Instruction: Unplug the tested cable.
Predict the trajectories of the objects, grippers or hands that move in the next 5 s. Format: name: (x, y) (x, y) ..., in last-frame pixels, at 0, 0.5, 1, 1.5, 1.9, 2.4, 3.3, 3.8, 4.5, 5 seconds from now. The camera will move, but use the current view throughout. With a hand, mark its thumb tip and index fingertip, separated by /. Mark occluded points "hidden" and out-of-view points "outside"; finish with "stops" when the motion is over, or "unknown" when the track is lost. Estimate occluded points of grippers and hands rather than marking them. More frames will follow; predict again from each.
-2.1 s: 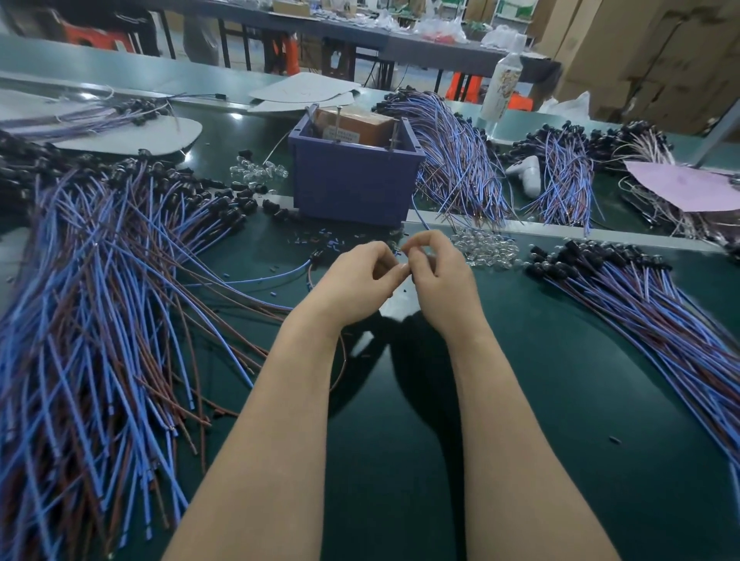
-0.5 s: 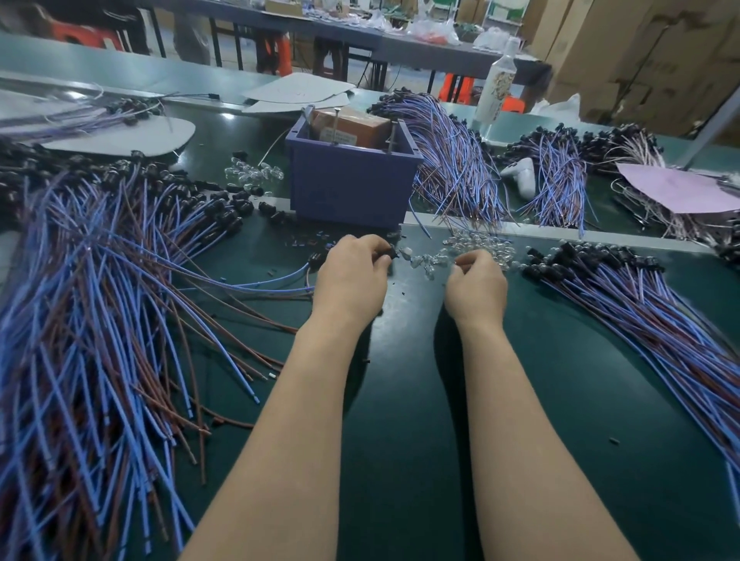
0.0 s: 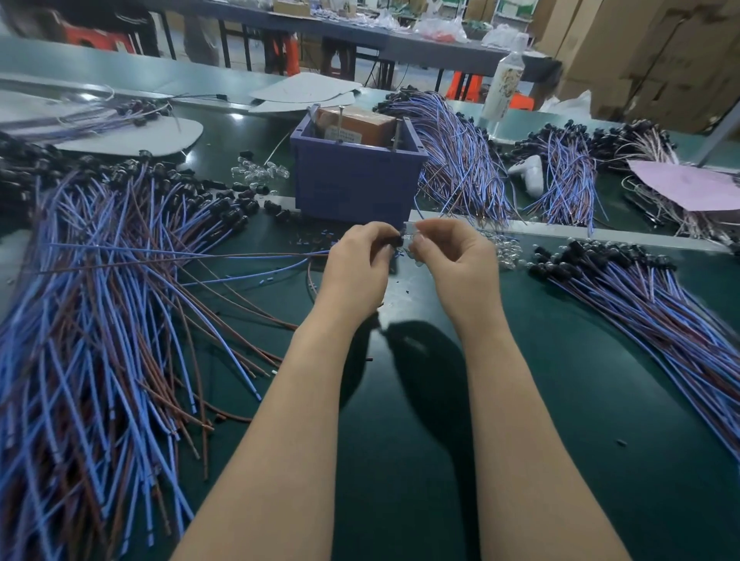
blue and brown cable with black socket: (237, 256) (257, 278) (265, 298) (262, 298) (230, 289) (215, 277) (236, 274) (239, 276) (230, 279) (225, 278)
small clear bulb: (409, 237) (415, 246) (416, 251) (414, 250) (479, 261) hidden hidden hidden hidden hidden
left hand: (385, 247)/(399, 235) (403, 249)/(410, 240) (407, 253)/(409, 255) (405, 259)/(411, 258) (386, 245)/(387, 235) (385, 244)/(388, 230) (389, 252)/(401, 235) (410, 252)/(412, 245) (387, 256)/(394, 245) (383, 254)/(396, 240)
right hand: (415, 239)/(414, 228) (421, 240)/(416, 242) (424, 244)/(418, 249) (423, 247)/(418, 253) (487, 265)/(482, 258) (458, 259)/(458, 243) (415, 237)/(408, 222) (425, 236)/(416, 227) (427, 238)/(418, 227) (409, 242)/(405, 236)

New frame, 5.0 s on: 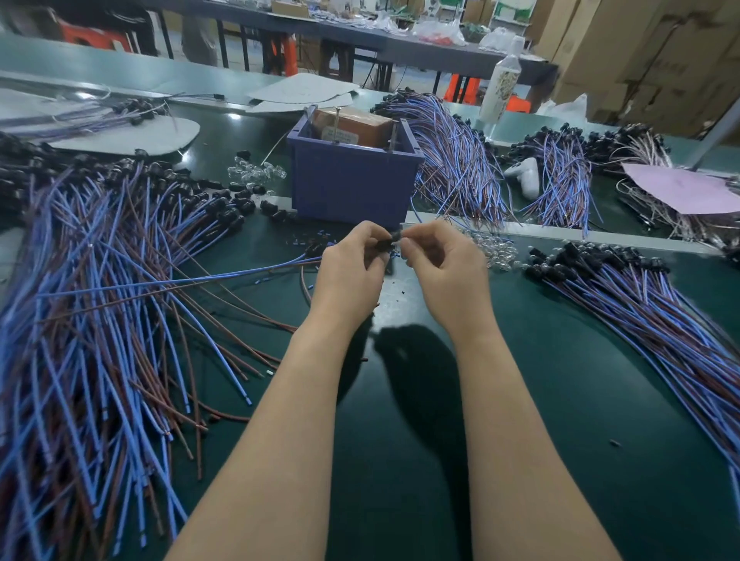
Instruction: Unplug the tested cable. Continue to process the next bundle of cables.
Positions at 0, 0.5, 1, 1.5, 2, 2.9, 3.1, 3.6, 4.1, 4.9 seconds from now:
blue and brown cable with black socket: (220, 278) (238, 278) (238, 292) (243, 299) (237, 302) (397, 257) (436, 243) (390, 269) (388, 278) (384, 272)
small clear bulb: (399, 237) (413, 248) (416, 254) (422, 252) hidden hidden hidden hidden hidden (526, 309)
left hand: (378, 255)/(392, 241) (399, 262)/(407, 247) (408, 269)/(415, 258) (409, 265)/(413, 254) (411, 255)/(411, 241) (360, 226)/(356, 203) (370, 217)/(374, 241) (383, 244)/(392, 248) (367, 241)/(376, 244) (367, 240)/(377, 237)
right hand: (405, 243)/(400, 236) (416, 245)/(410, 247) (418, 252)/(414, 258) (422, 241)/(410, 250) (412, 240)/(410, 248) (406, 244)/(397, 256) (445, 236)/(433, 244) (394, 244)/(382, 235) (400, 254)/(399, 237) (389, 250)/(388, 232)

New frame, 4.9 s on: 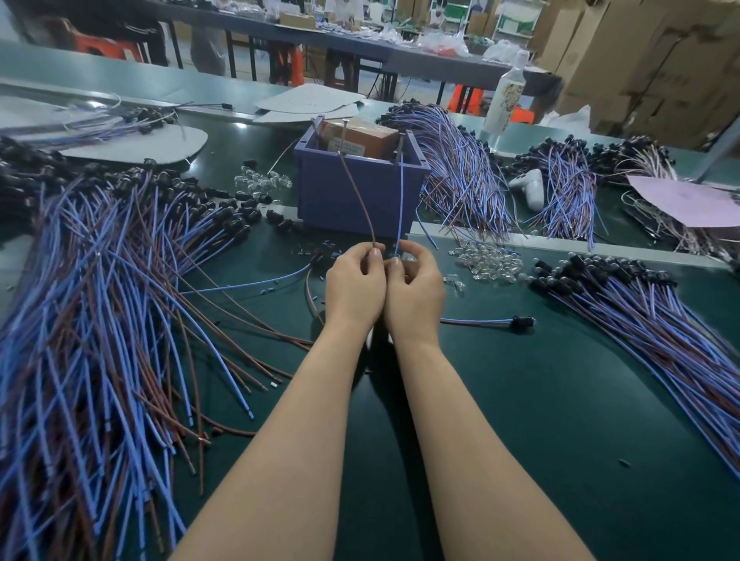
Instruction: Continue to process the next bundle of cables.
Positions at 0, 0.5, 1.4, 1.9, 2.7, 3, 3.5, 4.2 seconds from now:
blue and brown cable with black socket: (388, 283) (385, 283) (383, 281) (383, 281) (527, 178) (655, 253) (730, 336) hidden
left hand: (372, 250)/(382, 247) (369, 245)/(378, 245) (368, 242)/(380, 241) (368, 243)/(380, 240) (494, 161)/(502, 146) (556, 226)/(580, 234) (657, 320)/(635, 289) (339, 203)/(342, 189)
right hand: (394, 261)/(393, 243) (390, 258)/(385, 245) (392, 259)/(391, 233) (394, 259)/(391, 234) (470, 206)/(462, 224) (719, 249)/(688, 251) (718, 366)/(693, 351) (353, 258)/(345, 247)

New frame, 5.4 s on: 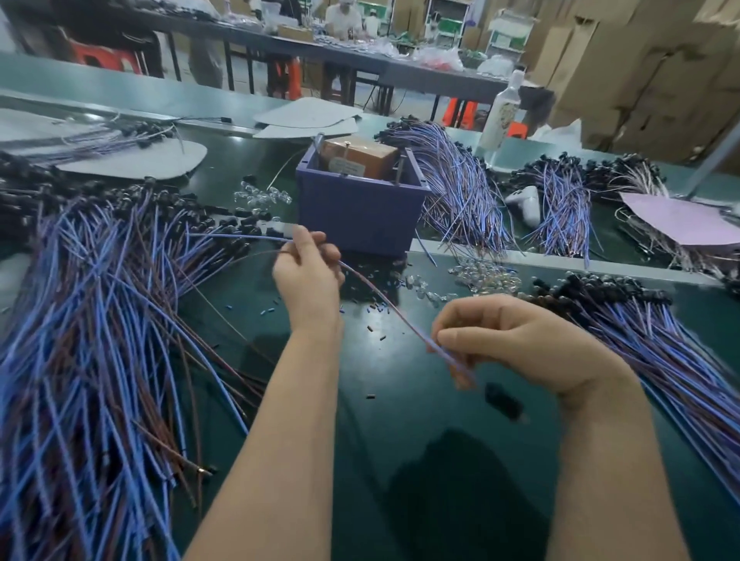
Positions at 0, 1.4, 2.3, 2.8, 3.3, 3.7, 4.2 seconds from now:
blue and brown cable with black socket: (376, 289) (454, 319) (478, 352) (497, 358) (504, 359) (450, 331) (409, 313)
left hand: (299, 227)/(323, 239) (400, 288)/(409, 281) (348, 252)/(322, 233) (357, 259)/(357, 279) (323, 256)/(327, 255) (385, 253)/(391, 258) (343, 263)/(350, 256)
right hand: (429, 345)/(427, 356) (400, 261)/(395, 266) (392, 289)/(390, 300) (416, 281)/(411, 286) (436, 271)/(428, 275) (400, 273)/(404, 269) (401, 269)/(391, 285)

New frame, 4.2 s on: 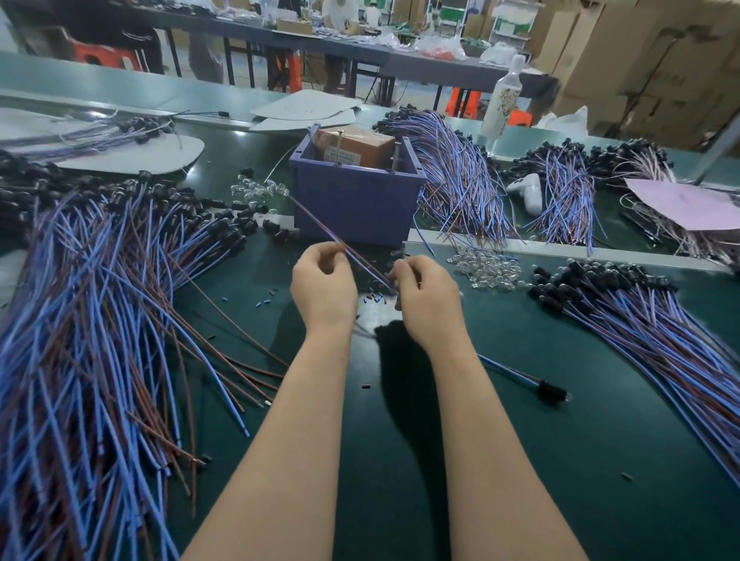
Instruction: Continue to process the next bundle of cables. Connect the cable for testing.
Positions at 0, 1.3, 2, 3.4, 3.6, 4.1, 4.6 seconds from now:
blue and brown cable with black socket: (405, 301) (398, 306) (395, 307) outside outside (736, 363) hidden
left hand: (339, 253)/(346, 246) (362, 251)/(361, 232) (362, 253)/(356, 228) (710, 302)/(699, 333) (665, 295)/(684, 304) (652, 331)/(643, 323) (574, 272)/(587, 270)
right hand: (398, 258)/(387, 274) (402, 272)/(394, 246) (396, 276)/(390, 249) outside outside (724, 363)/(698, 356) (595, 309)/(586, 304)

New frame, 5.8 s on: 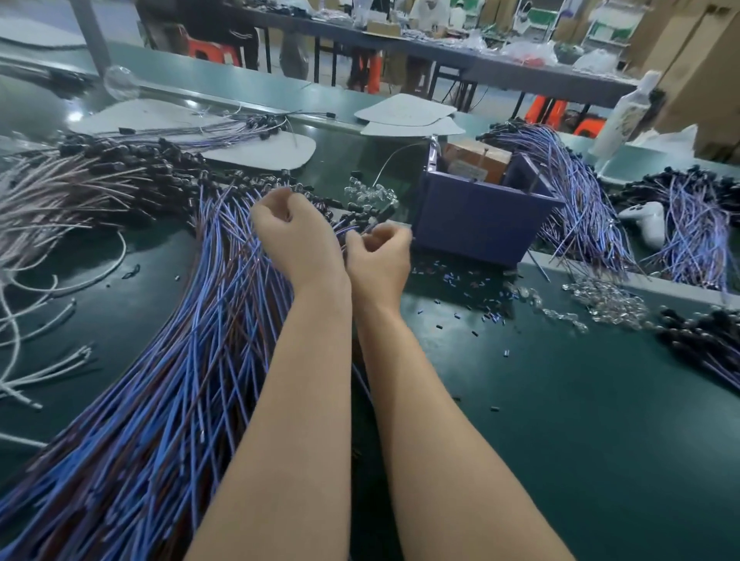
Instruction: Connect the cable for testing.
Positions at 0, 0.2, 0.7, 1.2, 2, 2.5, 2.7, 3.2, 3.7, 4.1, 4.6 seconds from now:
blue and brown cable with black socket: (338, 236) (350, 252) (561, 259) (534, 283) (547, 321) (574, 334) (550, 323) (525, 318) (509, 320) (506, 322) (504, 323)
left hand: (292, 203)/(292, 189) (395, 194)/(409, 217) (497, 245)/(519, 243) (506, 265)/(534, 270) (420, 257)/(447, 262) (453, 262)/(412, 241) (518, 274)/(519, 276) (511, 279)/(516, 281) (484, 266)/(493, 266) (488, 270)/(499, 271) (486, 269)/(497, 271)
right hand: (355, 233)/(370, 231) (434, 211)/(441, 209) (707, 310)/(714, 314) (548, 275)/(536, 260) (510, 291)/(496, 305) (546, 285)/(528, 290) (532, 285)/(519, 286) (523, 287)/(514, 292) (537, 287)/(536, 266) (530, 294)/(525, 276) (529, 296)/(524, 279)

